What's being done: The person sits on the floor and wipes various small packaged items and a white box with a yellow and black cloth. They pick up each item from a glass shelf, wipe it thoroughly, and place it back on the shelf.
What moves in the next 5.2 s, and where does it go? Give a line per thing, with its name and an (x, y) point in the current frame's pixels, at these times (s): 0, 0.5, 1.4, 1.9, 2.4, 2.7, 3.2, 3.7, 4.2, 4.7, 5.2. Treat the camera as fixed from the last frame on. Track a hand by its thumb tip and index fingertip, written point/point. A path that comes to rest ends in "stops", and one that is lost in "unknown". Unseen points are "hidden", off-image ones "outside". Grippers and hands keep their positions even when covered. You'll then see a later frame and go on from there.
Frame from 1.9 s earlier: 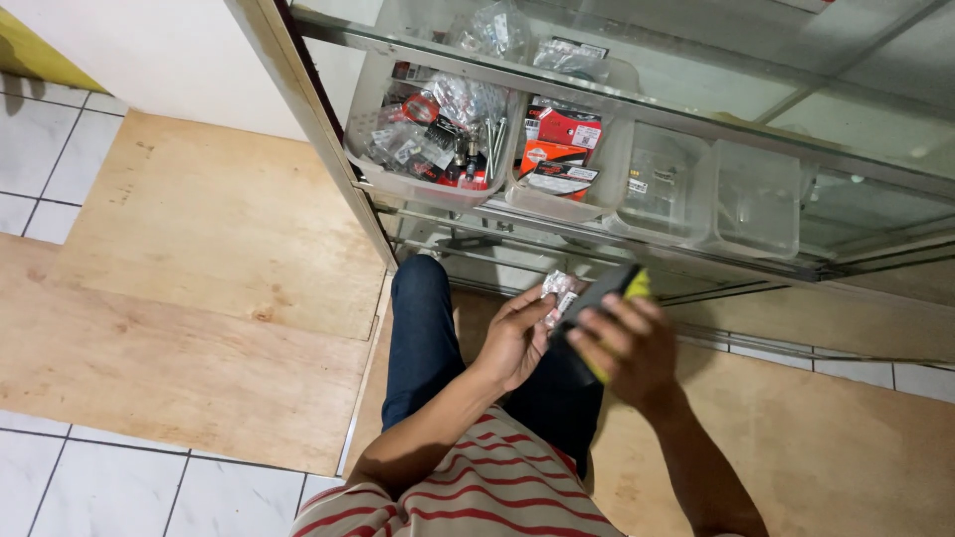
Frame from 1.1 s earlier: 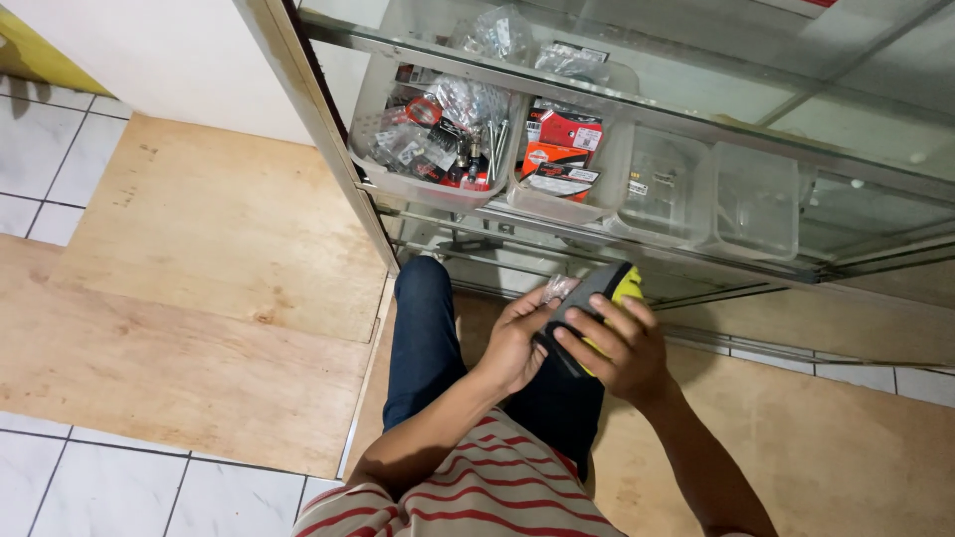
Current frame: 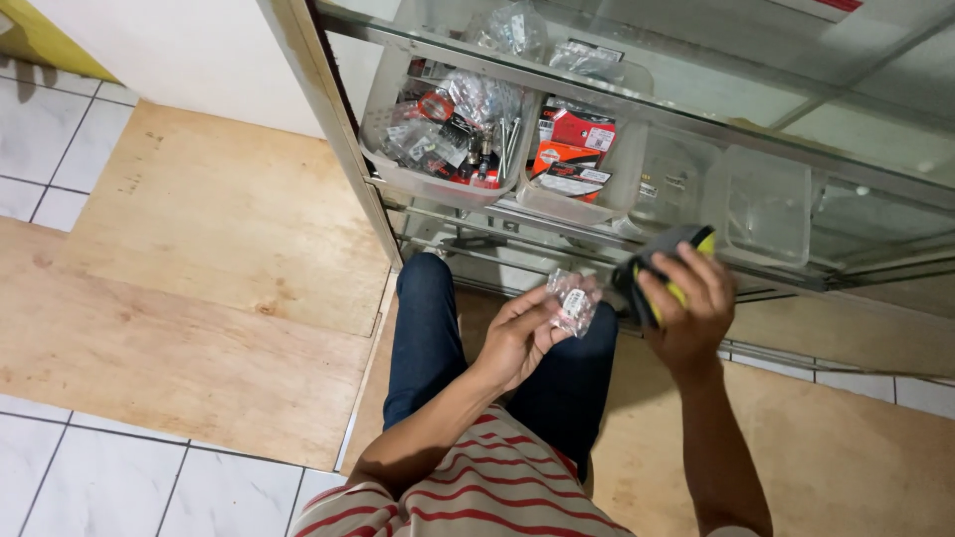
yellow and black cloth: (661, 272) (624, 279) (618, 320) (630, 330) (585, 330) (626, 326) (589, 335) (561, 309) (553, 314) (630, 287) (611, 286)
small clear plastic packet with white label: (573, 301) (568, 296) (571, 313) (547, 293) (553, 295) (558, 302) (546, 292) (550, 276) (554, 259) (546, 274) (563, 295)
left hand: (554, 302)/(579, 279) (549, 292)/(574, 287) (561, 308)/(581, 293) (532, 280)/(559, 276) (537, 297)/(559, 290) (537, 302)/(565, 287) (525, 309)/(551, 277) (542, 303)/(563, 282) (543, 288)/(564, 245) (528, 306)/(550, 246) (547, 321)/(571, 272)
right hand: (635, 293)/(645, 275) (605, 301)/(593, 294) (623, 330)/(648, 292) (636, 338)/(646, 298) (591, 338)/(596, 304) (633, 336)/(639, 302) (591, 342)/(594, 304) (568, 324)/(576, 284) (565, 324)/(564, 297) (626, 295)/(640, 269) (618, 312)/(615, 277)

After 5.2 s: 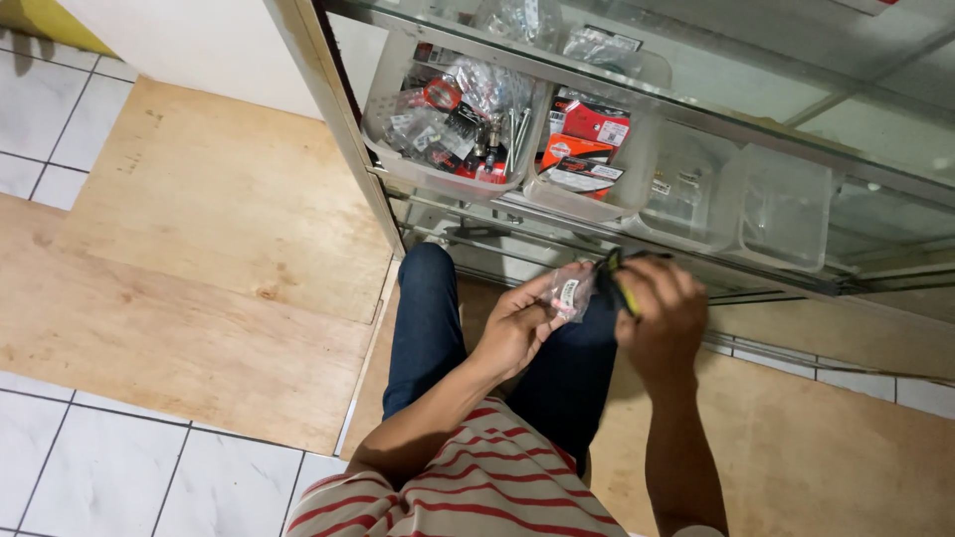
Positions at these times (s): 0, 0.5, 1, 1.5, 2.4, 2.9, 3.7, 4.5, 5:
yellow and black cloth: (618, 282) (596, 286) (575, 302) (621, 286) (562, 323) (609, 298) (554, 312) (578, 298) (559, 305)
right hand: (625, 308)/(622, 273) (595, 312)/(583, 290) (572, 335)/(562, 312) (624, 302)/(627, 274) (559, 367)/(554, 334) (618, 313)/(620, 287) (567, 339)/(551, 306) (585, 314)/(574, 291) (571, 332)/(551, 303)

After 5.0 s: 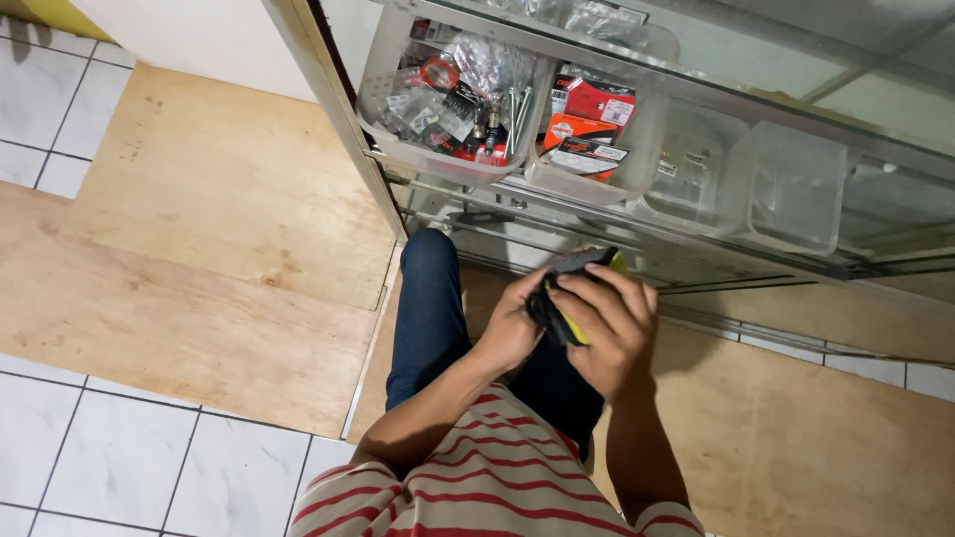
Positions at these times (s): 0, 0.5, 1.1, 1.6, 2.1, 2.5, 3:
yellow and black cloth: (566, 292) (625, 280) (612, 272) (598, 276) (586, 304) (626, 287) (617, 288)
left hand: (557, 305)/(575, 263) (546, 305)/(566, 250) (540, 299)/(563, 252) (548, 299)/(575, 253) (569, 301)/(596, 262) (541, 298)/(564, 240) (526, 261)/(559, 241)
right hand: (577, 320)/(557, 290) (636, 297)/(637, 264) (617, 295)/(619, 255) (603, 300)/(589, 266) (565, 325)/(565, 310) (623, 287)/(630, 271) (620, 303)/(626, 266)

